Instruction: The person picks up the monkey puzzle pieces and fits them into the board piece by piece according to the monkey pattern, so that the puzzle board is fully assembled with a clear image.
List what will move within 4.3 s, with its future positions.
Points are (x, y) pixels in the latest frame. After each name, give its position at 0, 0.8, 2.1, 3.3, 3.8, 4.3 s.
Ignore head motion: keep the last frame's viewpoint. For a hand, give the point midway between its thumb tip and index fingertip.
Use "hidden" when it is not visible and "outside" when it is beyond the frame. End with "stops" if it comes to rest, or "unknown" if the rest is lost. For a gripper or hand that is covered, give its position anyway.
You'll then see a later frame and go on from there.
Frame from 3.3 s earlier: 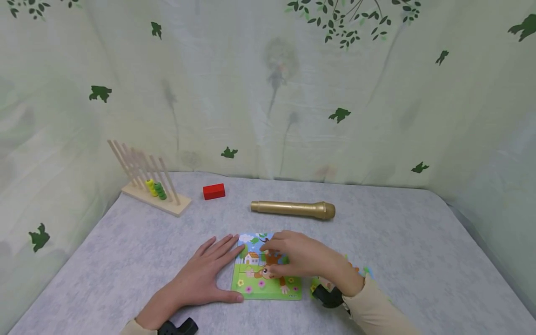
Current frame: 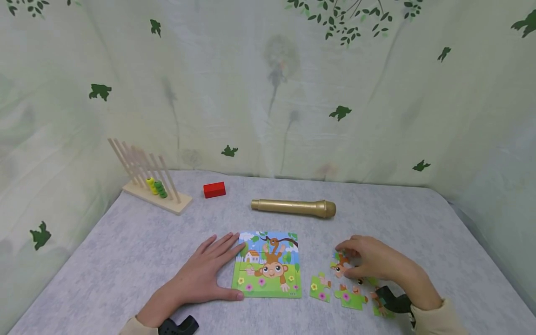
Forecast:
puzzle piece with monkey's eye and body: (342, 266) (337, 261) (295, 257) (269, 262) stops
right hand: (330, 265) (326, 258) (285, 252) (262, 263) (261, 262) (270, 260)

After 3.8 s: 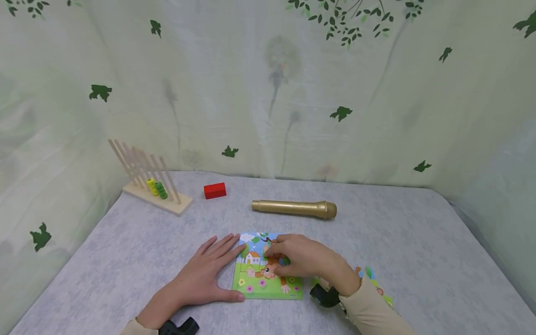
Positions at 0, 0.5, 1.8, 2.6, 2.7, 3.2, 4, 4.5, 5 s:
puzzle piece with monkey's eye and tree: (366, 274) (366, 274) (366, 274) (366, 274) (366, 274) (361, 275) (354, 264) (353, 264) (346, 259)
right hand: (262, 264) (270, 262) (319, 255) (337, 263) (340, 265) (348, 273) (339, 266) (343, 267) (336, 262)

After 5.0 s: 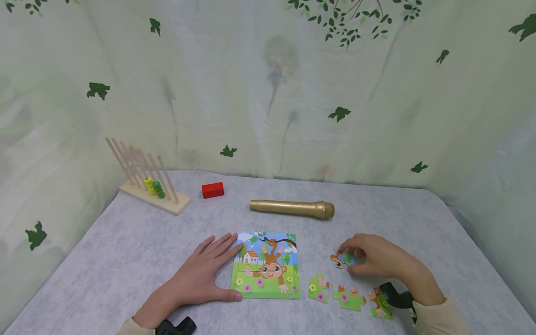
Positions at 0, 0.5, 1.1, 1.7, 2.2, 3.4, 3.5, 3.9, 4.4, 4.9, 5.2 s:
puzzle piece with monkey's eye and tree: (344, 259) (336, 255) (319, 252) (302, 256) (291, 259) (283, 262) stops
right hand: (334, 262) (328, 257) (312, 253) (296, 256) (286, 258) (275, 265) (275, 265) (283, 263) (295, 274) (305, 286) (306, 289)

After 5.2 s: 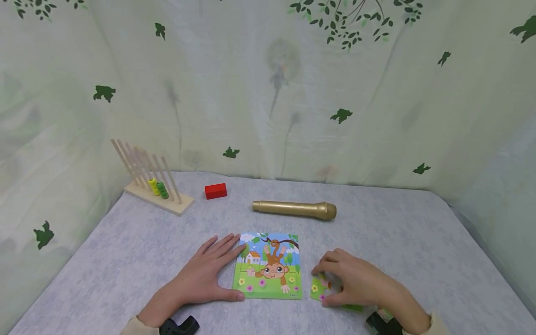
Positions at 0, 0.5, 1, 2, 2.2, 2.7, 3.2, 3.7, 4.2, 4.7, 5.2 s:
green corner puzzle piece with yellow and purple flowers: (321, 288) (320, 288) (320, 289) (320, 285) (319, 284) (315, 281) (303, 277) (283, 274) (266, 277) (255, 281) (250, 281)
right hand: (308, 289) (308, 291) (311, 292) (310, 288) (310, 288) (307, 284) (297, 280) (277, 278) (260, 282) (248, 286) (242, 286)

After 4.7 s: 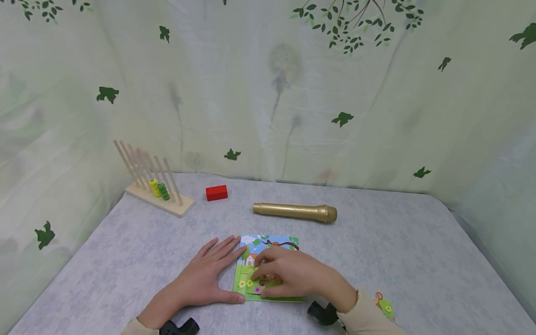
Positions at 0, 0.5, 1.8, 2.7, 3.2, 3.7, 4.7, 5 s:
right hand: (249, 288) (243, 288) (255, 281) (297, 276) (313, 284) (327, 296) (341, 303) (340, 302)

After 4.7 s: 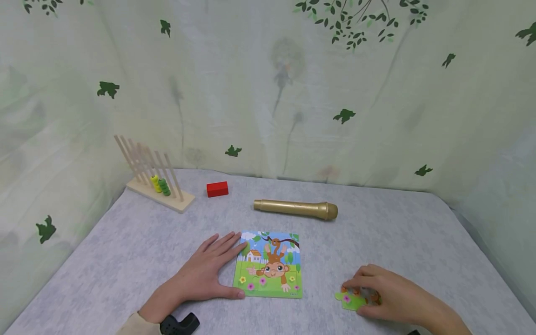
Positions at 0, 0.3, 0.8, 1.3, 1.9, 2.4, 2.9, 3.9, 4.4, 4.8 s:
green puzzle piece with pink flower and monkey's chin: (353, 299) (351, 297) (345, 294) (332, 285) (312, 280) (297, 278) (279, 279) (268, 281) stops
right hand: (340, 300) (339, 299) (336, 295) (323, 287) (303, 281) (291, 279) (273, 281) (260, 282) (262, 283) (280, 278)

